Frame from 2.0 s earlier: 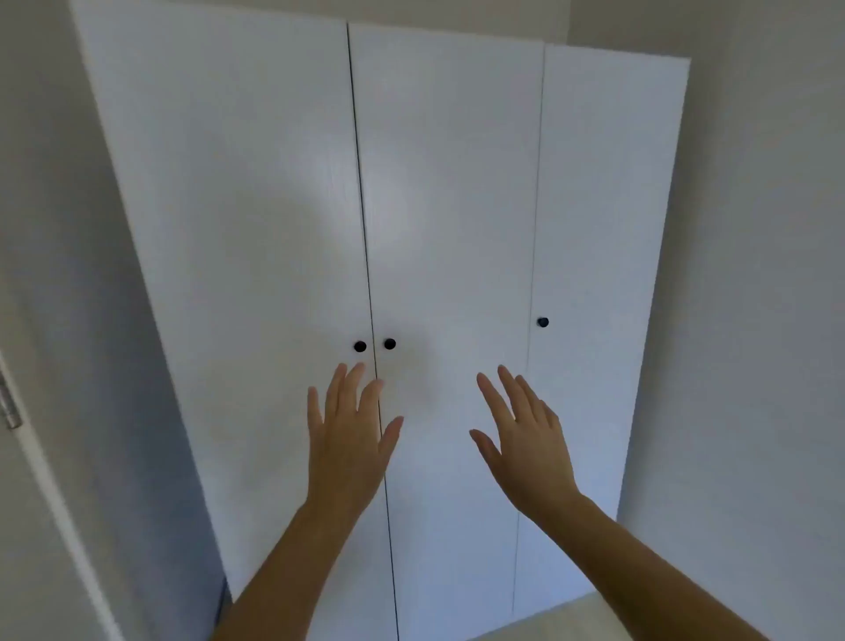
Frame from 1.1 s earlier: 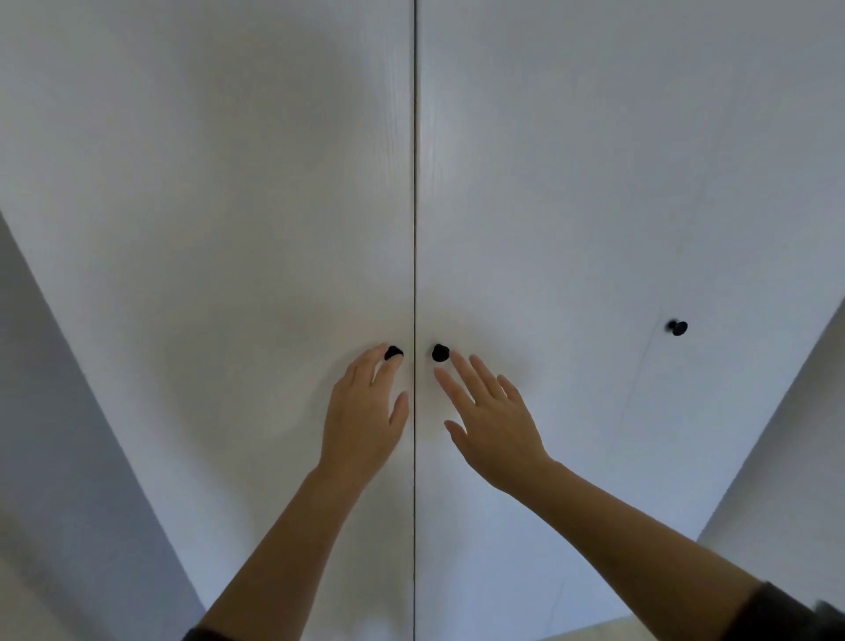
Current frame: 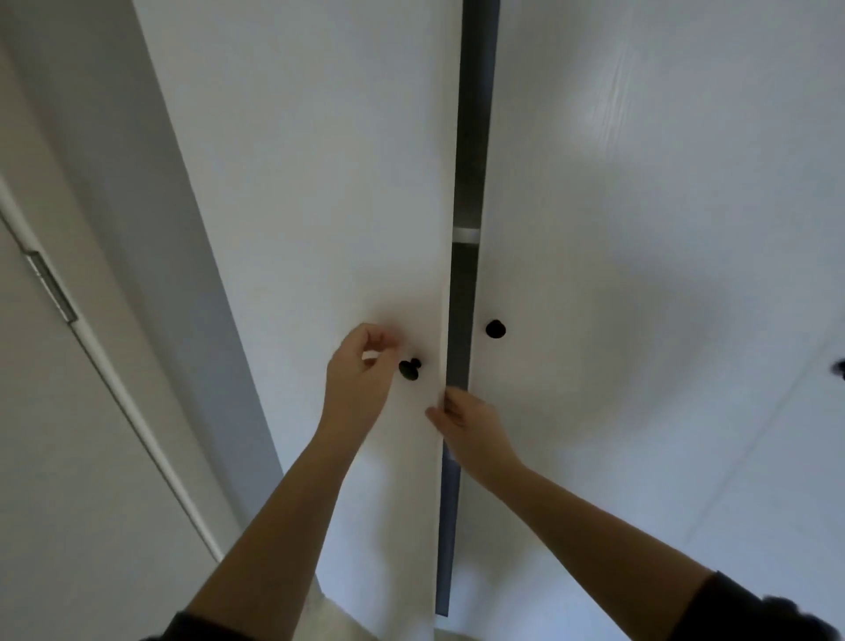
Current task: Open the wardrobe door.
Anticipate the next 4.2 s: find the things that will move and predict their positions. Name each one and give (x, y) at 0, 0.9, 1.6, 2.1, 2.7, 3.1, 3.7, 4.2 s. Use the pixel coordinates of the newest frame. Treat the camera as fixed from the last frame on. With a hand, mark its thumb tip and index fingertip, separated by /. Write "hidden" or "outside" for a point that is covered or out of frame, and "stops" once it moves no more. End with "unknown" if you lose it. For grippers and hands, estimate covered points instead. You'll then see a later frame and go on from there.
white wardrobe door with black knob: (343, 330) (188, 392) (39, 383) (32, 381) (20, 384) stops
left hand: (390, 345)/(398, 337) (199, 425)/(91, 316) outside outside outside (271, 462)/(241, 405) (478, 357)/(482, 349) (483, 372)/(466, 380)
right hand: (428, 407)/(428, 412) (219, 553)/(211, 566) outside/(9, 515) outside/(37, 484) (224, 533)/(254, 469) (404, 475)/(415, 431) (489, 337)/(486, 314) (496, 356)/(484, 339)

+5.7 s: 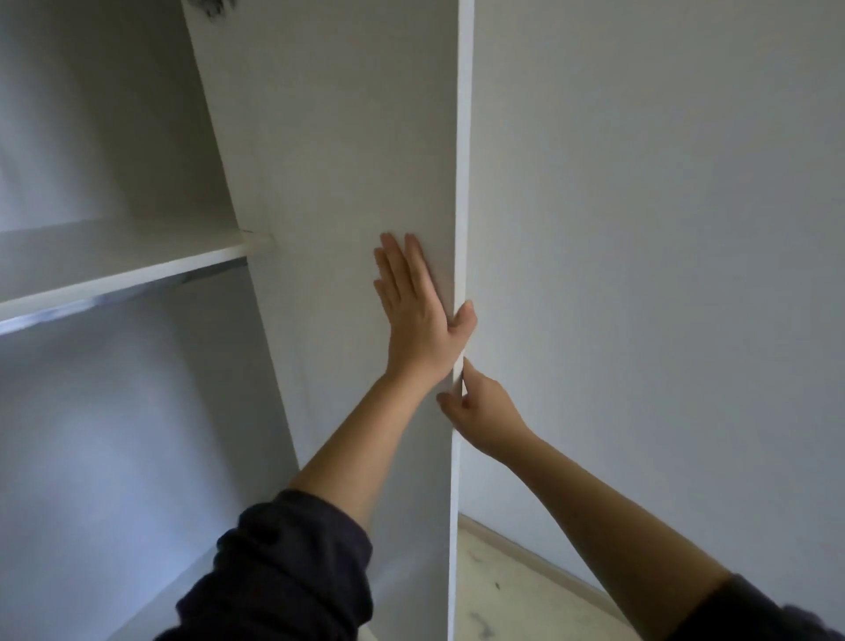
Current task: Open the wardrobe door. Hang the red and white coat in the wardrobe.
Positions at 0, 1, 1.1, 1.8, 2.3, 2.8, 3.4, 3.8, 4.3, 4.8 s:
white wardrobe door with black knob: (363, 304) (419, 286) (417, 289) (419, 301) hidden hidden hidden hidden hidden hidden
left hand: (470, 299)/(407, 242) (512, 268)/(454, 227) (512, 270)/(455, 226) (572, 399)/(567, 354) outside outside outside unknown
right hand: (444, 391)/(445, 374) (487, 355)/(477, 319) (486, 356)/(477, 324) (621, 426)/(626, 397) outside outside unknown

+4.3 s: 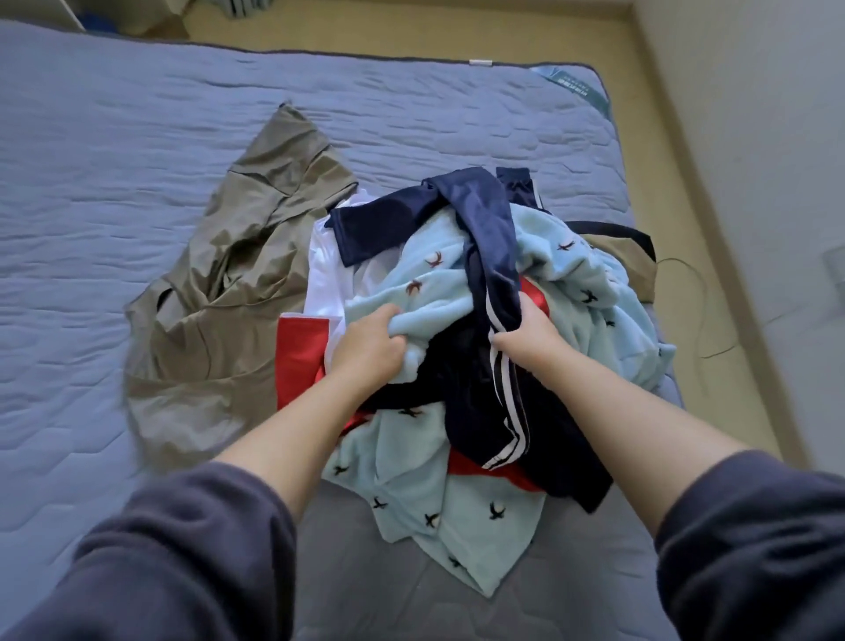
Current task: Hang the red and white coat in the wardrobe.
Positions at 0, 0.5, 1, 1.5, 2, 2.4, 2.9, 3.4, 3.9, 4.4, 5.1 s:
red and white zip jacket: (330, 317) (330, 317) (330, 317) (330, 317) (330, 317) (330, 317) (330, 317) (330, 317) (425, 337) (440, 341) (653, 149)
light blue fleece penguin-print pants: (422, 291) outside outside (191, 380) (252, 386) (151, 413) (114, 473) (132, 468) stops
navy garment with white stripes: (488, 317) (315, 288) outside (189, 467) (189, 467) (54, 472) (41, 392) stops
left hand: (394, 333)/(401, 328) outside unknown
right hand: (490, 335)/(495, 289) (175, 242)/(94, 180) outside (157, 468)/(148, 446) (185, 470)/(235, 419) outside (147, 484)/(170, 443) (457, 410)/(444, 393) (469, 439)/(460, 397) (424, 507)/(431, 447) unknown

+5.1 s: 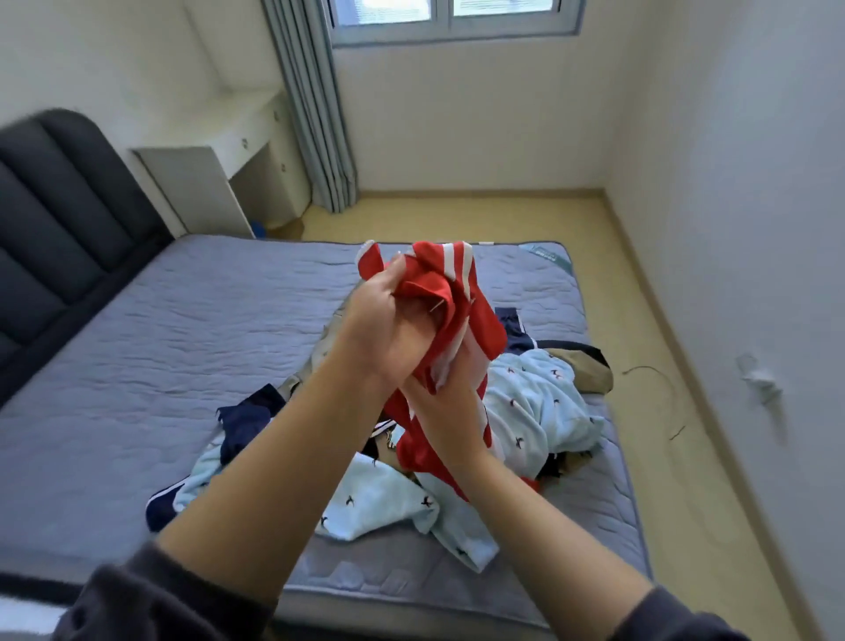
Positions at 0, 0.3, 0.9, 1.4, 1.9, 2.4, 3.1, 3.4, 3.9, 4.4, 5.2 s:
red and white zip jacket: (449, 337) (431, 376) (437, 403) (436, 386) (438, 382) (440, 369) (442, 328) (451, 379) (445, 426) (450, 432) (446, 433)
left hand: (406, 260)/(442, 261) (329, 172)/(365, 176) (243, 182)/(232, 194) (316, 237)/(283, 227) (197, 177)/(181, 188) (254, 214)/(250, 211) (274, 50)/(270, 58) (416, 235)/(408, 228) (415, 532)/(422, 530) (436, 509)/(434, 513) (431, 498)/(431, 502)
right hand: (393, 366)/(438, 322) (466, 340)/(444, 341) (604, 281)/(587, 286) (662, 198)/(638, 196) (631, 255)/(654, 257) (608, 189)/(575, 200) (557, 35)/(535, 26) (471, 240)/(472, 214) (467, 544)/(461, 528) (451, 517)/(455, 518) (447, 505)/(438, 503)

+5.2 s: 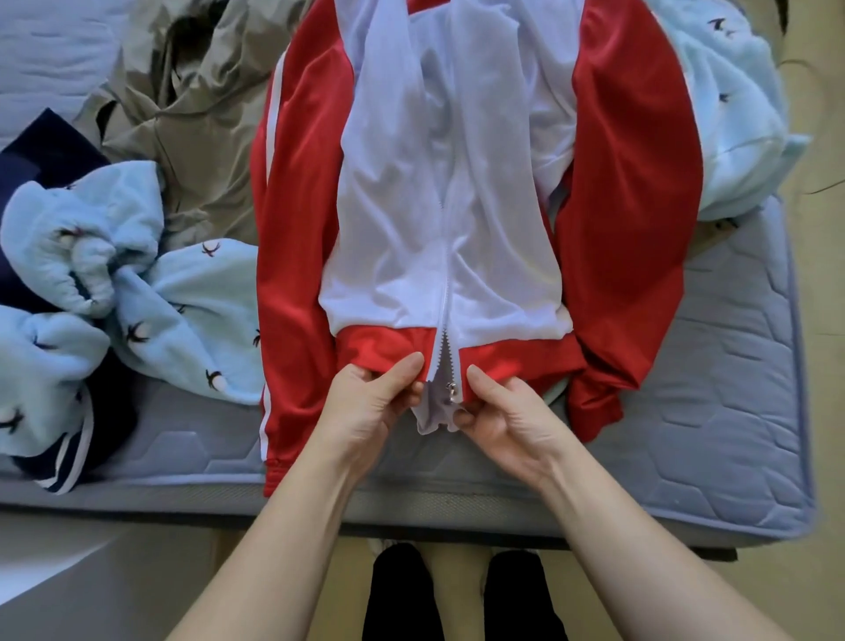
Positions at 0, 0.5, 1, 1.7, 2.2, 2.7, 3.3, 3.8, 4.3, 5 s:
red and white zip jacket: (456, 192) (466, 189) (462, 193) (465, 196) (466, 198) (457, 195) (443, 208) (452, 202) (460, 197) (455, 221)
left hand: (421, 359)/(422, 361) (451, 355)/(446, 360) (441, 349)/(439, 367) (443, 351)/(443, 355) (447, 368)/(444, 376) (433, 386)/(429, 398) (387, 398)/(359, 427) (380, 399)/(364, 425) (435, 256)/(423, 275) (373, 362)/(373, 371)
right hand: (463, 369)/(441, 369) (481, 367)/(460, 353) (476, 362)/(455, 345) (467, 351)/(461, 344) (468, 360)/(464, 362) (454, 382)/(442, 400) (437, 253)/(426, 264) (446, 230)/(436, 240) (461, 230)/(448, 239) (459, 221)/(446, 231)

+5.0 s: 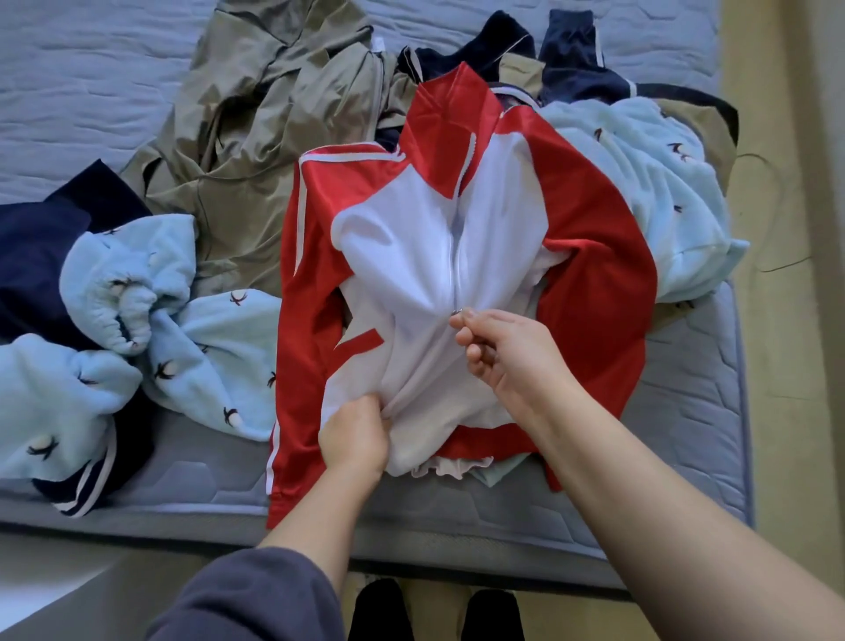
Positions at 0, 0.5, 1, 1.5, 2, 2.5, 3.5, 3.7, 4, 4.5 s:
red and white zip jacket: (456, 297) (447, 297) (448, 303) (483, 298) (443, 316) hidden hidden hidden hidden hidden
left hand: (376, 411)/(376, 418) (360, 421)/(365, 427) (363, 383)/(362, 385) (435, 198)/(419, 209) (324, 188)/(383, 180) unknown
right hand: (461, 312)/(450, 321) (456, 305)/(442, 313) (461, 275)/(446, 284) (453, 326)/(436, 342) (485, 266)/(509, 247) (450, 332)/(354, 120) unknown

